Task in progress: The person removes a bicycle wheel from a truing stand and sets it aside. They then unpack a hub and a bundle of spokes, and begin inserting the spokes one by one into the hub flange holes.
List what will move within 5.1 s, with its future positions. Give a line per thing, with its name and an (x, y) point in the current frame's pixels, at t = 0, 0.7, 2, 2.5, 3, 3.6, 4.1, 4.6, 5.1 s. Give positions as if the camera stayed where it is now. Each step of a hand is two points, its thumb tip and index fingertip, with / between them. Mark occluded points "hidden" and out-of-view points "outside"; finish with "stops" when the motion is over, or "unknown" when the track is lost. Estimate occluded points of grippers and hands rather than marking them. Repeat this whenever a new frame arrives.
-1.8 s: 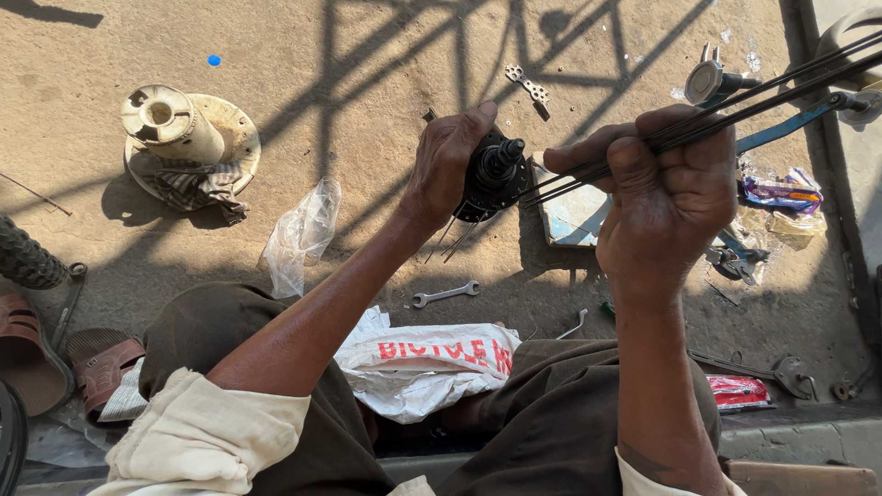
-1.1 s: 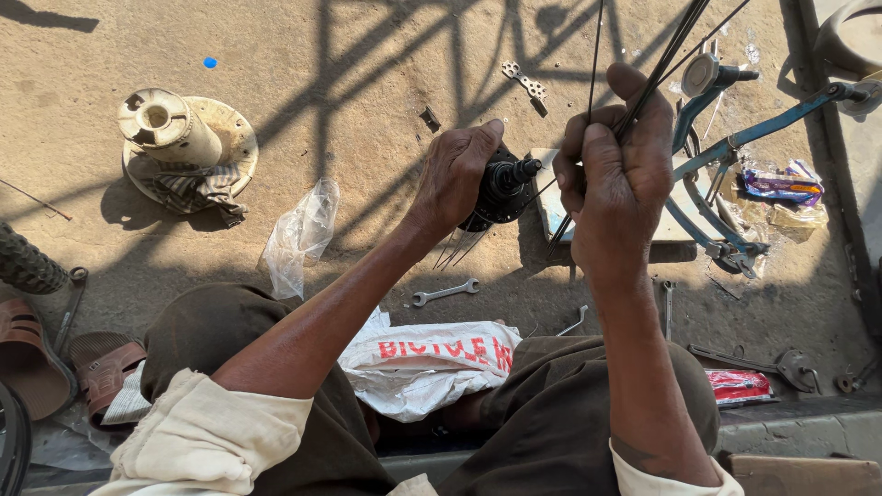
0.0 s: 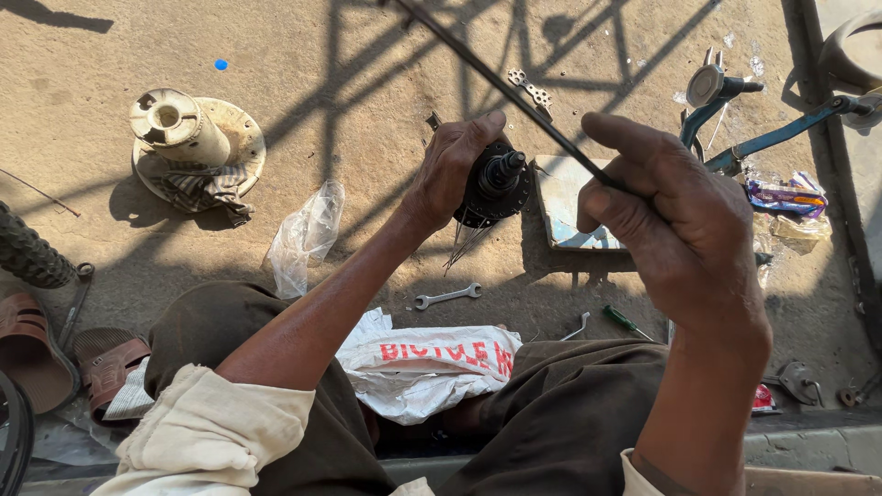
black bicycle wheel hub: (495, 180) (495, 186) (487, 178) (483, 172) (486, 166) (487, 159) (490, 166) (500, 177) (485, 159)
bundle of black spokes: (586, 163) (674, 136) (544, 149) (661, 130) (632, 125) (628, 125) (601, 119) (584, 124) (621, 124)
left hand: (487, 114)/(498, 169) (488, 112)/(507, 169) (487, 113)/(501, 141) (479, 120)/(498, 107) (463, 85)/(496, 148) (465, 79)/(497, 142) (473, 85)/(498, 147) (486, 93)/(511, 162) (486, 105)/(495, 74)
right hand: (600, 189)/(613, 129) (646, 135)/(646, 126) (554, 180)/(547, 151) (613, 138)/(612, 131) (578, 138)/(580, 129) (572, 134)/(586, 127) (557, 141)/(564, 129) (552, 133)/(556, 120) (597, 134)/(594, 125)

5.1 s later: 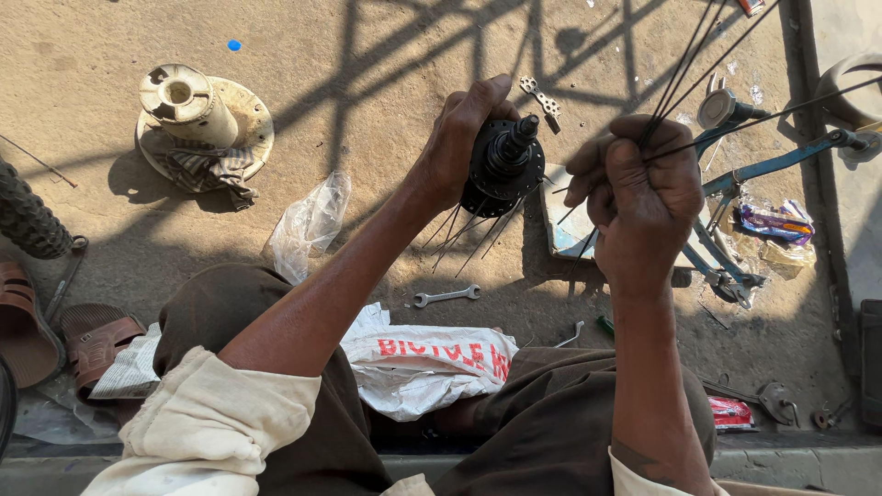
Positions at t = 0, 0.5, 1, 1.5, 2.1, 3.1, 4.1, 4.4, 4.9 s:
black bicycle wheel hub: (503, 161) (505, 161) (506, 160) (500, 160) (501, 164) (499, 167) (490, 187) (483, 183) (484, 190)
bundle of black spokes: (645, 136) (628, 135) (620, 132) (600, 139) (558, 154) (703, 130) (566, 131) (704, 139) (692, 141)
left hand: (512, 108)/(520, 79) (499, 84)/(521, 119) (497, 74)/(514, 140) (488, 78)/(507, 142) (492, 86)/(508, 141) (492, 89)/(520, 130) (502, 90)/(520, 138) (491, 86)/(514, 151) (496, 93)/(518, 159)
right hand: (620, 144)/(617, 136) (611, 139)/(607, 128) (597, 140)/(597, 127) (570, 157)/(585, 129) (544, 174)/(557, 143) (669, 143)/(669, 139) (576, 162)/(578, 140) (687, 137)/(680, 132) (660, 146)/(658, 141)

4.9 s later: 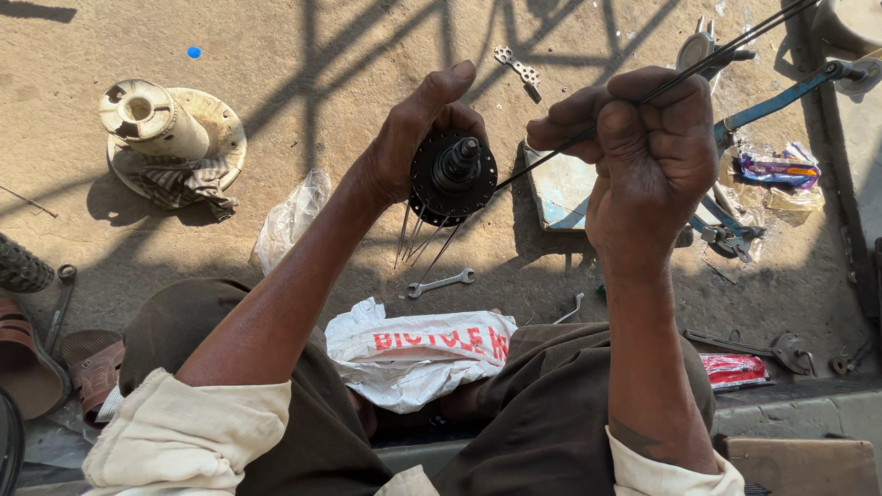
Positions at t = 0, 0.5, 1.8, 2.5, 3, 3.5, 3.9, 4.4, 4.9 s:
black bicycle wheel hub: (452, 174) (451, 176) (445, 164) (446, 165) (447, 166) (445, 168) (453, 176) (455, 212) (471, 195)
bundle of black spokes: (650, 96) (652, 95) (582, 91) (619, 103) (589, 111) (540, 92) (604, 89) (391, 196) (452, 104)
left hand: (447, 69)/(486, 136) (449, 68)/(487, 143) (436, 58)/(477, 136) (433, 65)/(479, 109) (440, 59)/(482, 134) (439, 61)/(483, 130) (456, 91)/(491, 95) (491, 112)/(500, 183) (470, 65)/(509, 146)
right hand: (617, 105)/(616, 100) (604, 110)/(610, 98) (527, 138)/(556, 101) (577, 116)/(603, 103) (541, 133)/(561, 123) (533, 157)/(553, 91) (537, 154)/(541, 135) (479, 207)/(462, 179) (504, 159)/(501, 141)

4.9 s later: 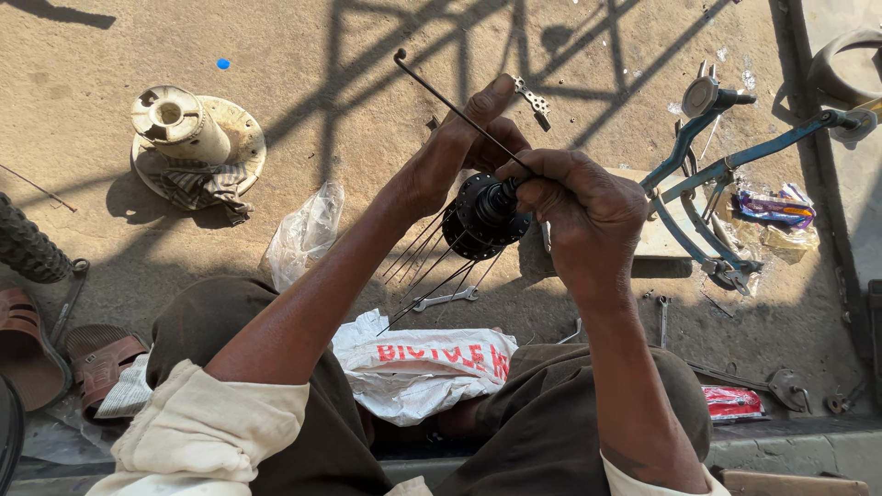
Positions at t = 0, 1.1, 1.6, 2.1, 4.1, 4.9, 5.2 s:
black bicycle wheel hub: (487, 212) (480, 174) (479, 174) (477, 171) hidden (483, 147) (480, 138)
bundle of black spokes: (475, 127) (634, 122) (650, 120) (601, 136) hidden hidden hidden
small bunch of black spokes: hidden hidden hidden hidden outside (880, 285) (794, 172)
left hand: (495, 92)/(524, 169) (464, 84)/(505, 146) (460, 88)/(503, 145) (459, 82)/(501, 140) unknown
right hand: (521, 181)/(519, 164) (574, 163)/(582, 151) (562, 160)/(569, 153) (537, 163)/(549, 147) outside outside (868, 164)/(856, 163)

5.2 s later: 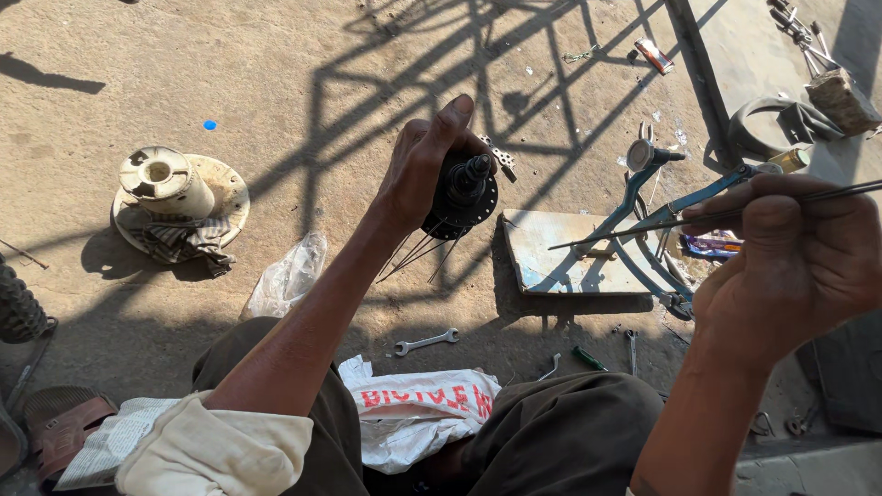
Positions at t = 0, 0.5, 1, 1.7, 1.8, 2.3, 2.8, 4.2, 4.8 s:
black bicycle wheel hub: (460, 192) (465, 201) (468, 208) (465, 206) (464, 204) (465, 210) (465, 211) (470, 224) (470, 226)
small bunch of black spokes: (717, 216) (674, 170) (668, 171) (519, 161) (539, 151) (667, 180) (666, 173) (653, 177) (650, 176)
left hand: (456, 104)/(489, 165) (466, 120)/(492, 175) (473, 129)/(495, 183) (464, 125)/(489, 184) (462, 123)/(488, 182) (458, 131)/(491, 188) (467, 134)/(492, 192) (484, 131)/(506, 205) (486, 131)/(509, 208)
right hand: (767, 210)/(760, 209) (707, 141)/(696, 157) (690, 151)/(685, 159) (524, 193)/(527, 160) (543, 195)/(547, 164) (715, 168)/(712, 163) (695, 162)/(692, 157) (644, 177)/(661, 174) (617, 184)/(629, 173)

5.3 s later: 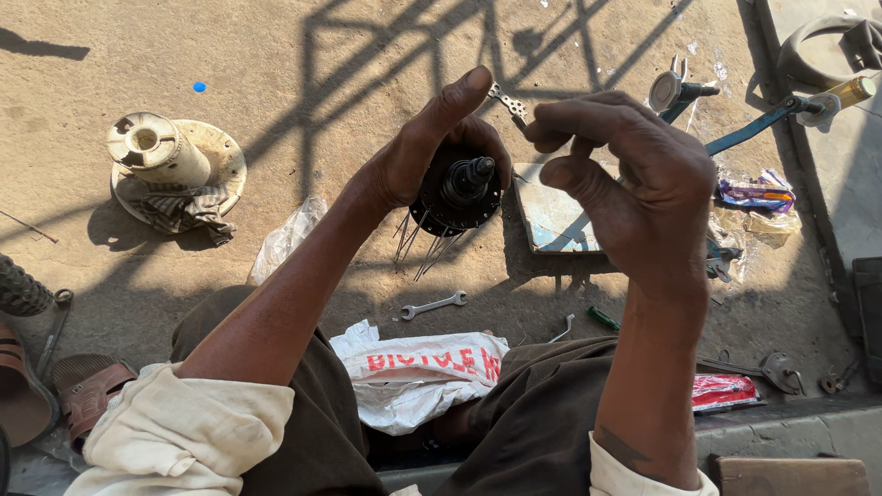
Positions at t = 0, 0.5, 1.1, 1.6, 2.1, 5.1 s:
black bicycle wheel hub: (459, 192) (463, 213) (482, 194) (493, 192) (493, 184) (377, 119)
left hand: (471, 82)/(509, 170) (479, 97)/(509, 174) (483, 104)/(505, 167) (484, 110)/(486, 173) (488, 117)/(498, 126) (299, 27)/(381, 69)
right hand: (528, 173)/(541, 117) (481, 209)/(467, 181) (488, 160)/(496, 145) (503, 150)/(510, 141) (512, 140)/(515, 148) outside

